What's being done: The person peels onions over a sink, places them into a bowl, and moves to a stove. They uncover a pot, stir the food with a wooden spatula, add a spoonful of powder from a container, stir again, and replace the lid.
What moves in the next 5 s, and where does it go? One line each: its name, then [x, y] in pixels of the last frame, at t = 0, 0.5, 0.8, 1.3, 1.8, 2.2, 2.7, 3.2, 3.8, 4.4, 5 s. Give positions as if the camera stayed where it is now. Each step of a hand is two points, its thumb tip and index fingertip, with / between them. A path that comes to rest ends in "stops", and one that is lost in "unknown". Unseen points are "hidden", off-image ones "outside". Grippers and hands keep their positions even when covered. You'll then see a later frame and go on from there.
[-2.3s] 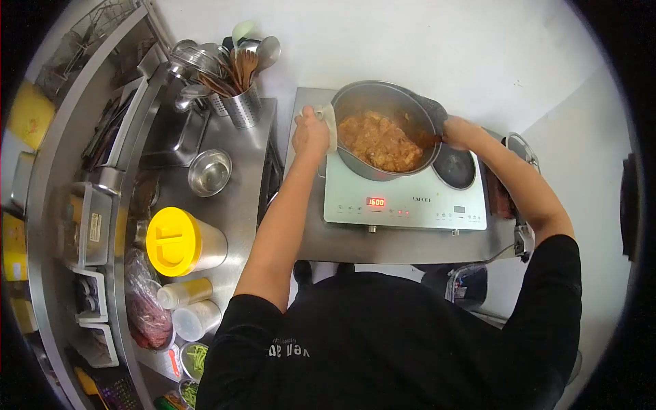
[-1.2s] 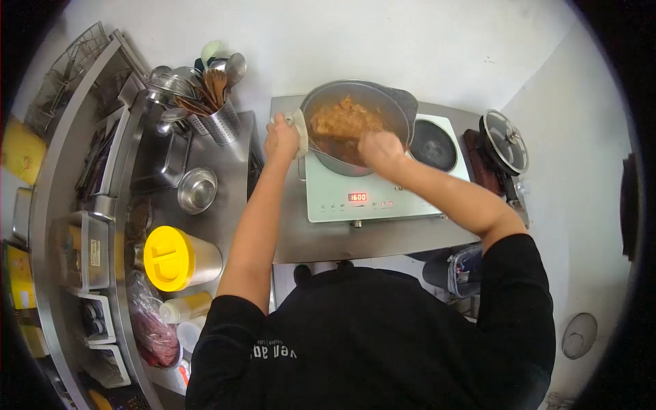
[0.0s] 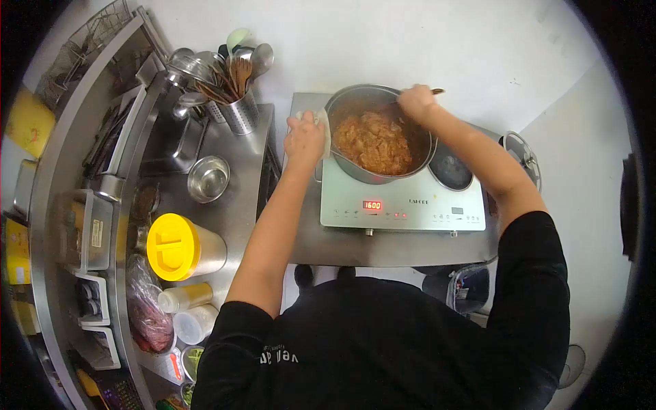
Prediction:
wooden spatula: [398, 105] [395, 157] [397, 129] [383, 152] [416, 126] [372, 103] [416, 126] [400, 148] [386, 158] [424, 141] [435, 132]
right hand: [410, 106]/[411, 104] [418, 159]/[428, 165] [414, 129]/[419, 131] [395, 154]/[396, 155] [426, 125]/[427, 127] [389, 107]/[389, 102] [442, 127]/[444, 126] [401, 143]/[411, 153] [400, 157]/[403, 154] [426, 145]/[427, 146] [429, 134]/[429, 137]

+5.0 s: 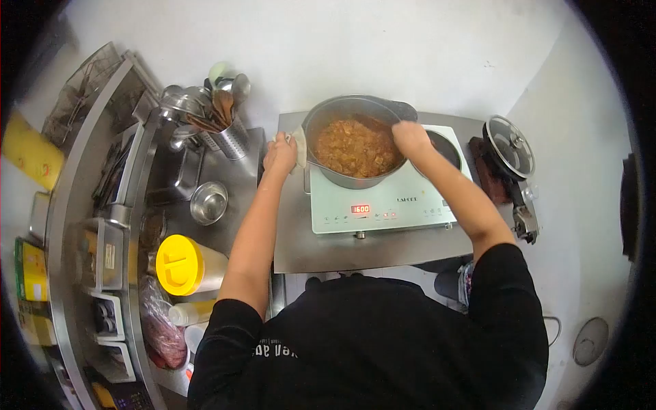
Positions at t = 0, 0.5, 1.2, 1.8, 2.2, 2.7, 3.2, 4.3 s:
wooden spatula: [386, 126] [381, 145] [376, 142] [256, 174] [233, 201] [216, 221] stops
beige cloth: [299, 146] [299, 149] [294, 239] [302, 241] stops
left hand: [292, 136]/[281, 132] [293, 140]/[280, 136] [284, 226]/[282, 218] [242, 225]/[229, 208] [202, 210]/[212, 195] [123, 264]/[151, 215] [379, 241]/[381, 219] [525, 143]/[521, 134]
right hand: [400, 132]/[401, 134] [413, 188]/[411, 159] [410, 190]/[404, 162] [285, 195]/[286, 189] [251, 211]/[252, 210] [222, 208]/[235, 209] [389, 289]/[384, 287] [494, 281]/[487, 275]

